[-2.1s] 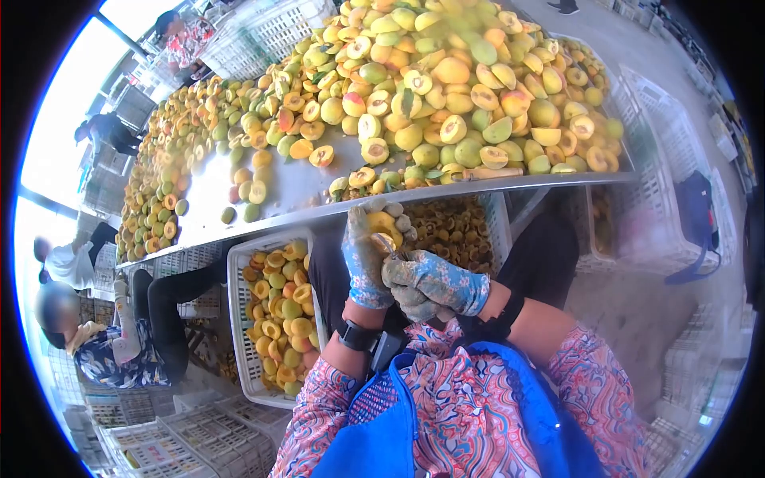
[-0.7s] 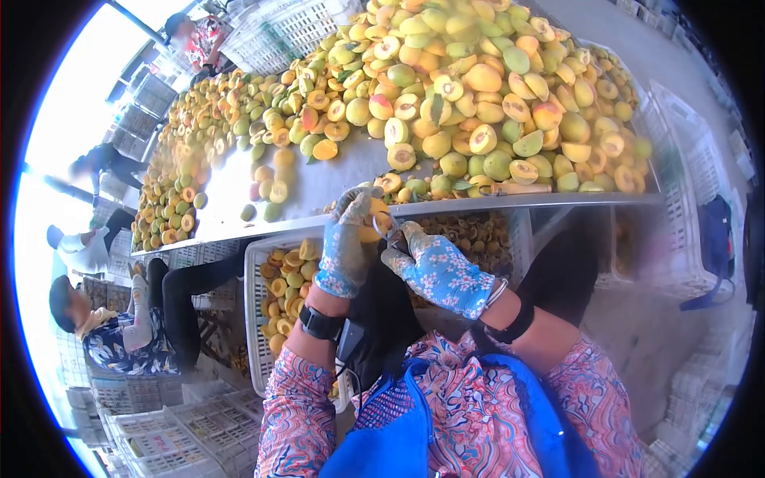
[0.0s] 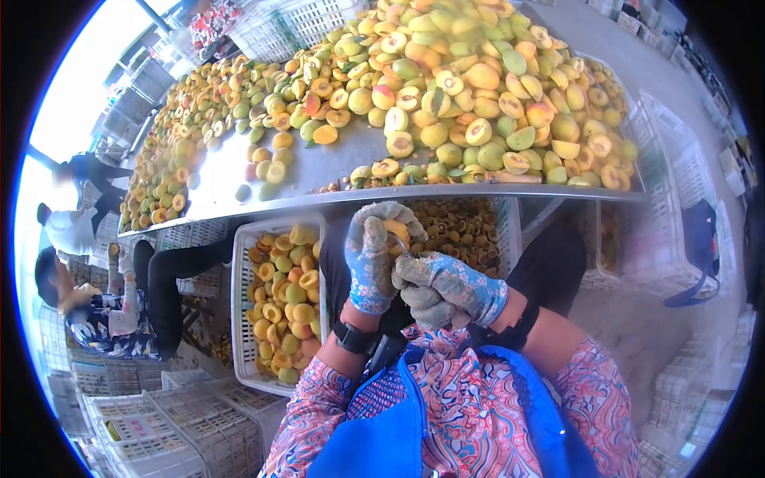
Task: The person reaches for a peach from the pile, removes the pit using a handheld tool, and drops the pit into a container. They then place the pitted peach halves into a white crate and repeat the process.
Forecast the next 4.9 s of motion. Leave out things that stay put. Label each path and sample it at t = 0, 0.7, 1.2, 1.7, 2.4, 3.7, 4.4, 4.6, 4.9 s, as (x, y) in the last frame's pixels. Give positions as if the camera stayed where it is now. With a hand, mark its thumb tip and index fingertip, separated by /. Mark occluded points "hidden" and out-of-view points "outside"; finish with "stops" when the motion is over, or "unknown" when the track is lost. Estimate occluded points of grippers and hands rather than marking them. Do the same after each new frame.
metal pitting tool: (399, 247) (445, 222) (456, 195) (423, 223) (423, 240) (444, 221) (449, 210) (479, 194) (470, 190)
yellow peach half: (396, 235) (277, 231) hidden hidden hidden hidden hidden hidden hidden
yellow-green peach half with pit: (400, 145) (400, 145) (401, 140) (415, 208) (417, 225) hidden hidden hidden hidden
yellow-green peach half: hidden hidden hidden (406, 152) (406, 152) (406, 152) (425, 153) (427, 151) (433, 198)
left hand: (374, 222)/(394, 213) (290, 228)/(281, 215) (407, 143)/(391, 126) (402, 176)/(425, 181) (397, 210)/(420, 208) (380, 165)/(369, 145) (438, 158)/(416, 144) (438, 167)/(430, 138) (434, 208)/(434, 171)
right hand: (400, 264)/(399, 283) (443, 245)/(445, 241) (451, 216)/(450, 209) (416, 239)/(432, 230) (413, 256)/(420, 271) (450, 240)/(455, 225) (449, 231)/(453, 216) (471, 210)/(469, 213) (451, 207)/(448, 206)

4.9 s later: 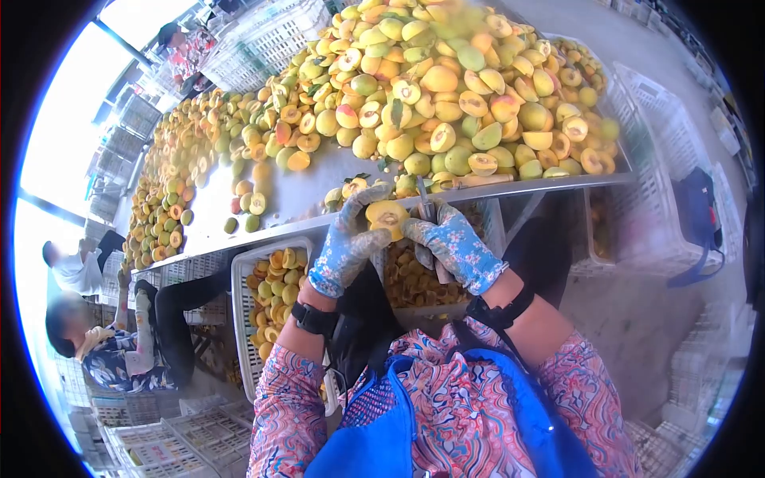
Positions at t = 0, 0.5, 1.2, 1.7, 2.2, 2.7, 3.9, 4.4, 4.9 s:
metal pitting tool: (424, 206) (388, 250) (386, 262) (385, 264) (392, 271) (403, 281) (390, 268) (390, 271) (393, 278)
yellow-green peach half: (386, 220) (373, 241) (376, 256) (375, 261) (384, 263) (392, 269) (385, 260) (384, 265) (384, 268)
left hand: (387, 230)/(387, 192) (342, 217)/(374, 213) (354, 229)/(379, 228) (356, 235)/(377, 234) (371, 229)/(392, 238) (384, 229)/(405, 249) (362, 234)/(387, 238) (364, 236)/(390, 240) (355, 230)/(394, 246)
right hand: (405, 226)/(406, 223) (389, 269)/(407, 255) (385, 285)/(400, 271) (380, 287)/(396, 274) (390, 292)/(403, 281) (398, 293)/(411, 286) (388, 287)/(401, 272) (387, 291)/(397, 279) (394, 292)/(406, 277)

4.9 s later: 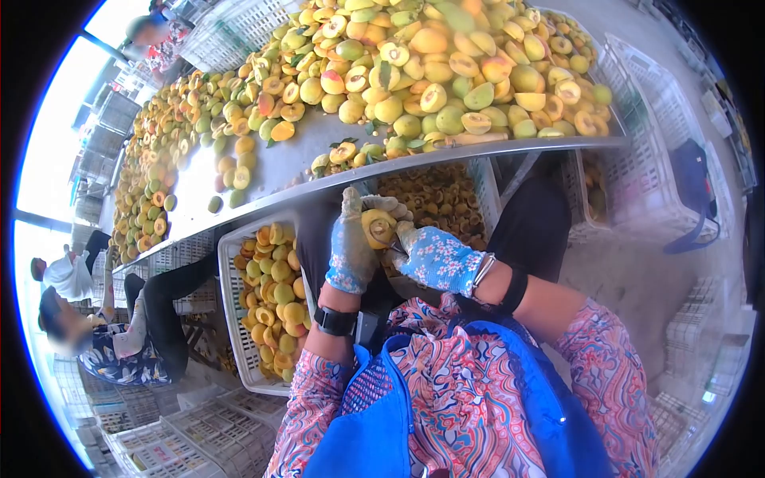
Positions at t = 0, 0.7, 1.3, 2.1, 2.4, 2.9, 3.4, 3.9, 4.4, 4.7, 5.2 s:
metal pitting tool: (388, 240) (387, 237) (397, 251) (391, 250) (393, 254) (400, 257) (400, 206) (415, 177) (423, 157) (409, 133) hidden
yellow-green peach half: (379, 228) (375, 227) (383, 244) (382, 235) (384, 238) (388, 243) (352, 213) hidden hidden hidden hidden
orange-yellow peach half: (282, 131) (282, 131) (282, 131) (282, 131) (282, 131) (282, 131) (282, 131) (284, 124) (244, 180) hidden hidden
left hand: (346, 190)/(389, 205) (346, 191)/(385, 204) (370, 202)/(397, 225) (368, 206)/(387, 207) (371, 205)/(389, 208) (388, 207)/(401, 218) (329, 181)/(345, 182) (294, 126)/(291, 124) (253, 179)/(253, 176) (232, 155)/(229, 147) (291, 89)/(281, 77)
right hand: (391, 254)/(402, 239) (393, 253)/(400, 240) (412, 254)/(411, 242) (382, 261)/(393, 248) (391, 269)/(397, 254) (398, 268)/(405, 254) (392, 232)/(402, 223) (405, 196)/(415, 193) (408, 178)/(415, 173) (399, 154)/(404, 144) (419, 163)/(412, 156)

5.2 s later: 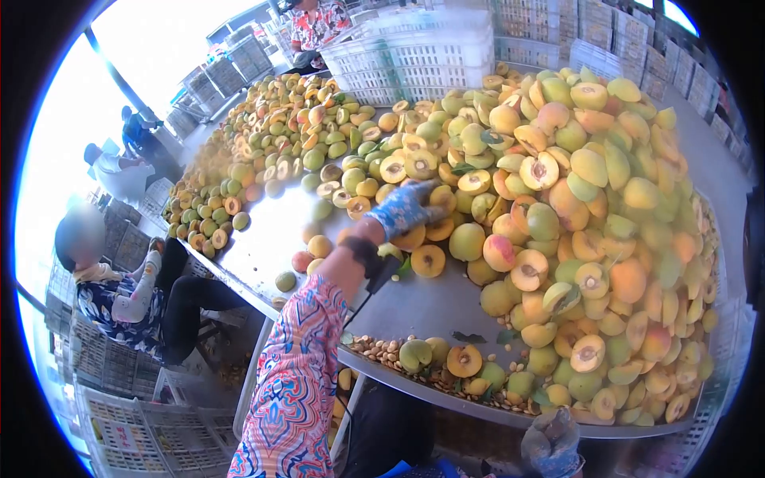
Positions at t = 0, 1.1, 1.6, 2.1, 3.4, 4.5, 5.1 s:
metal pitting tool: hidden hidden (540, 433) outside outside outside outside
large yellow peach half: hidden hidden (477, 420) outside outside outside outside
left hand: (441, 213)/(435, 182) (433, 258)/(435, 230) (492, 420)/(511, 392) outside outside outside outside
right hand: (530, 427)/(530, 427) (535, 439)/(539, 436) (506, 453)/(514, 436) outside outside outside outside

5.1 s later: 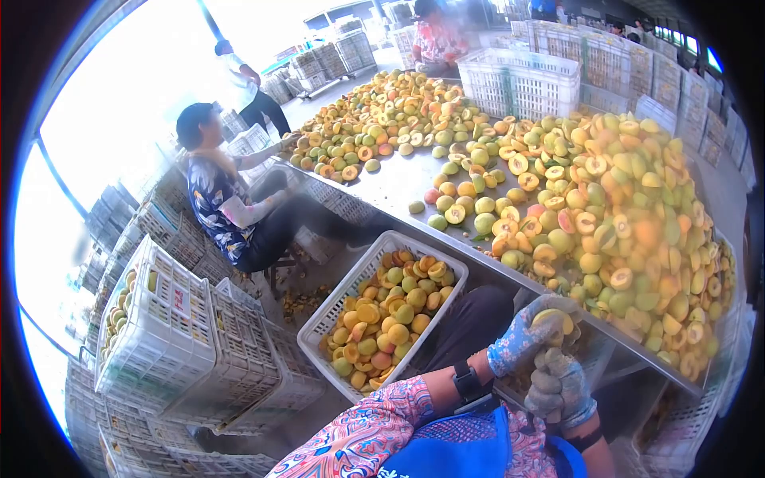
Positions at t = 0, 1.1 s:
large yellow peach half: (552, 324) (436, 274)
left hand: (558, 318)/(569, 305) (443, 273)/(445, 260)

